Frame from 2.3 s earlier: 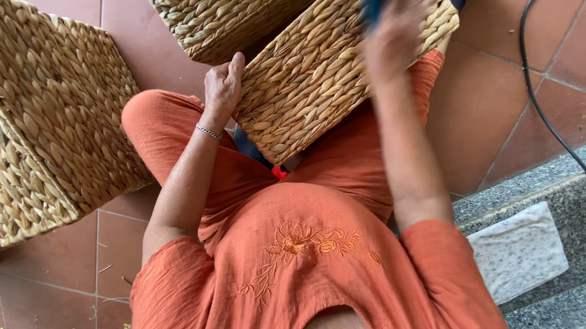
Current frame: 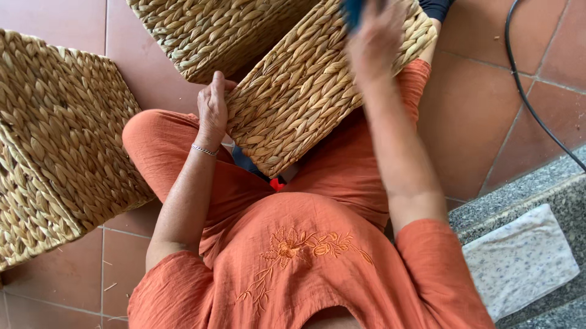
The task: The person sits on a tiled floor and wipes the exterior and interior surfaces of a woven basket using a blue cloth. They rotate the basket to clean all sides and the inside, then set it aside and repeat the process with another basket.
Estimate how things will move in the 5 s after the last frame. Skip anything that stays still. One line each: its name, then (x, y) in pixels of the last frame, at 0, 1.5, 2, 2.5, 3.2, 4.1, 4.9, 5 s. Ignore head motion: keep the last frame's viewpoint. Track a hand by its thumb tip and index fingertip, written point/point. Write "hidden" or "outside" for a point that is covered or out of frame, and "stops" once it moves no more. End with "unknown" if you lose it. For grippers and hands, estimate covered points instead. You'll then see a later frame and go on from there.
blue cloth: (353, 13) (421, 54) (289, 136) (346, 122) (485, 87) (269, 141) (268, 113) (342, 5)
woven basket with handle cutouts: (320, 82) (311, 95) (301, 94) (305, 87) (343, 55) (343, 39) (347, 53) (332, 69)
left hand: (217, 72)/(236, 87) (230, 77)/(230, 99) (220, 86)/(217, 106) (265, 29)/(265, 42) (237, 39)/(245, 45) (244, 60)/(248, 83) (238, 71)/(241, 99) (238, 72)/(241, 97)
right hand: (345, 21)/outside (407, 45)/(426, 28) (308, 146)/(310, 139) unknown

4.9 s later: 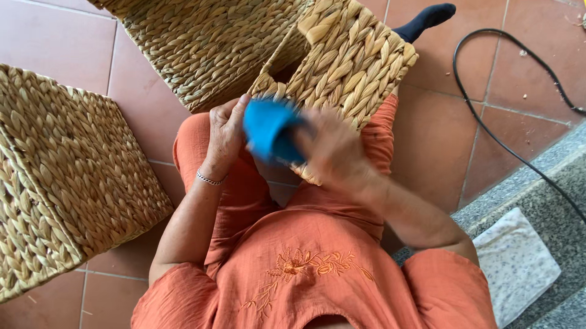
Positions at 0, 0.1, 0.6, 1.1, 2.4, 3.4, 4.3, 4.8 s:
blue cloth: (272, 131) (329, 45) (379, 23) (360, 28) (269, 143) (390, 38) (400, 41) (404, 41)
woven basket with handle cutouts: (334, 82) (323, 95) (323, 92) (309, 100) (331, 71) (316, 93) (321, 84) (323, 82)
left hand: (244, 98)/(246, 122) (245, 99)/(246, 121) (301, 83)/(294, 78) (314, 77)/(307, 74) (249, 86)/(257, 102) (255, 82)/(264, 90) (252, 126)/(243, 122) (260, 120)/(253, 107)
right hand: (306, 136)/(304, 122) (341, 77)/(348, 57) (376, 31)/(398, 5) (358, 37)/(383, 15) (297, 143)/(295, 132) (385, 67)/(399, 43) (390, 80)/(403, 55) (394, 81)/(408, 59)

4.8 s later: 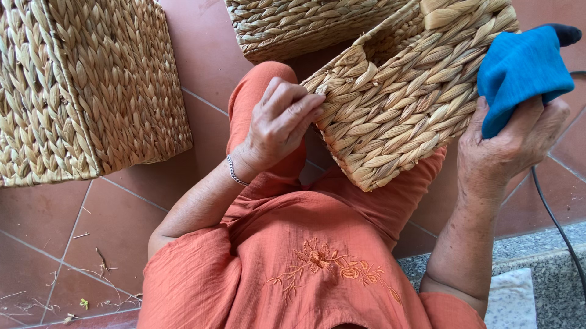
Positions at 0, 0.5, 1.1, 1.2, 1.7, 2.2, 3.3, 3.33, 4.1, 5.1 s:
blue cloth: (522, 73) (521, 74) (518, 75) (519, 73) (522, 73) (528, 70) (474, 72) (474, 72) (479, 68) (476, 60)
woven basket with handle cutouts: (407, 90) (408, 92) (408, 92) (407, 92) (408, 92) (413, 88) (412, 72) (412, 72) (414, 71) (410, 67)
left hand: (321, 109)/(321, 94) (318, 117)/(327, 91) (322, 119)/(328, 94) (323, 116)/(328, 95) (321, 93)/(320, 69) (325, 86)/(316, 76) (337, 90)/(342, 91) (337, 90)/(342, 91) (339, 89)/(337, 86) (323, 90)/(342, 73)
right hand: (483, 113)/(516, 97) (481, 113)/(517, 94) (477, 112)/(513, 94) (478, 112)/(514, 94) (484, 111)/(523, 91) (490, 110)/(529, 92) (364, 110)/(346, 90) (365, 109)/(346, 88) (371, 105)/(352, 90) (333, 109)/(341, 93)

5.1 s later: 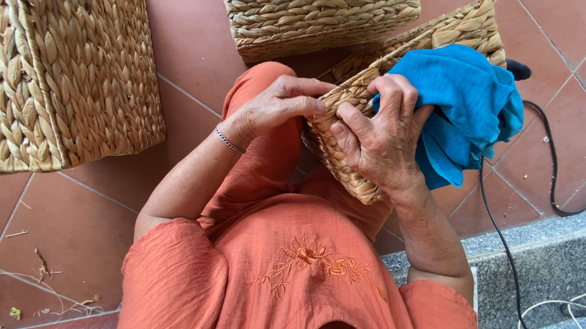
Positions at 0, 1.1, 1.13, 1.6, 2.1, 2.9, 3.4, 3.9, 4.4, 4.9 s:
blue cloth: (461, 101) (374, 115) (405, 95) (331, 159) (394, 139) (478, 113) (378, 139) (387, 143) (504, 167) (409, 98)
woven basket with handle cutouts: (403, 96) (405, 116) (401, 115) (413, 106) (376, 122) (370, 110) (350, 87) (367, 93) (435, 115) (355, 98)
left hand: (322, 106)/(338, 91) (338, 103)/(326, 111) (338, 103)/(326, 111) (328, 95)/(316, 108) (320, 91)/(308, 107) (309, 94)/(309, 76) (302, 59)/(295, 69) (329, 57)/(319, 71) (347, 82)/(357, 92) (278, 66)/(268, 76)
right hand: (331, 125)/(340, 111) (398, 142)/(399, 117) (420, 125)/(431, 99) (352, 171)/(356, 149) unknown

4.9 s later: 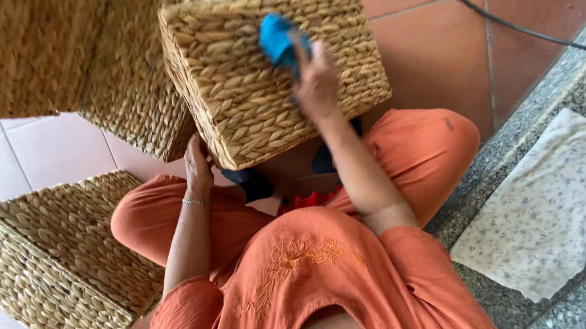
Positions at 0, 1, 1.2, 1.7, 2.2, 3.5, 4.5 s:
blue cloth: (280, 41) (350, 33) (211, 131) (369, 70) (261, 6) (227, 161) (287, 4)
left hand: (193, 128)/(204, 135) (187, 104)/(187, 96) (195, 116)/(205, 102) (183, 109)/(191, 99) (184, 106)/(190, 98) (183, 108)/(190, 97) (193, 104)/(190, 101)
right hand: (303, 60)/(304, 30) (343, 39)/(364, 3) (242, 124)/(226, 99) (356, 81)/(378, 53) (273, 5)/outside (252, 151)/(233, 134) outside

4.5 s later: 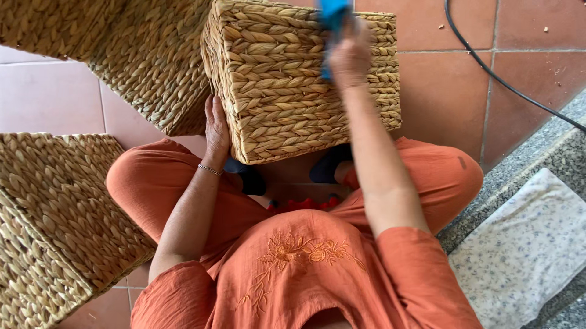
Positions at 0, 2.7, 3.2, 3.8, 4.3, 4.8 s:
blue cloth: (334, 20) outside outside outside outside outside
woven basket with handle cutouts: (302, 80) outside (55, 36) stops
woven basket: (62, 224) (62, 224) (92, 205) (29, 221) (43, 198) (56, 198)
left hand: (217, 88)/(210, 85) (18, 218)/outside (26, 270)/(41, 281) (41, 275)/(62, 284) (102, 220)/(79, 263) (96, 259)/(60, 283)
right hand: (329, 7)/outside outside outside outside outside unknown

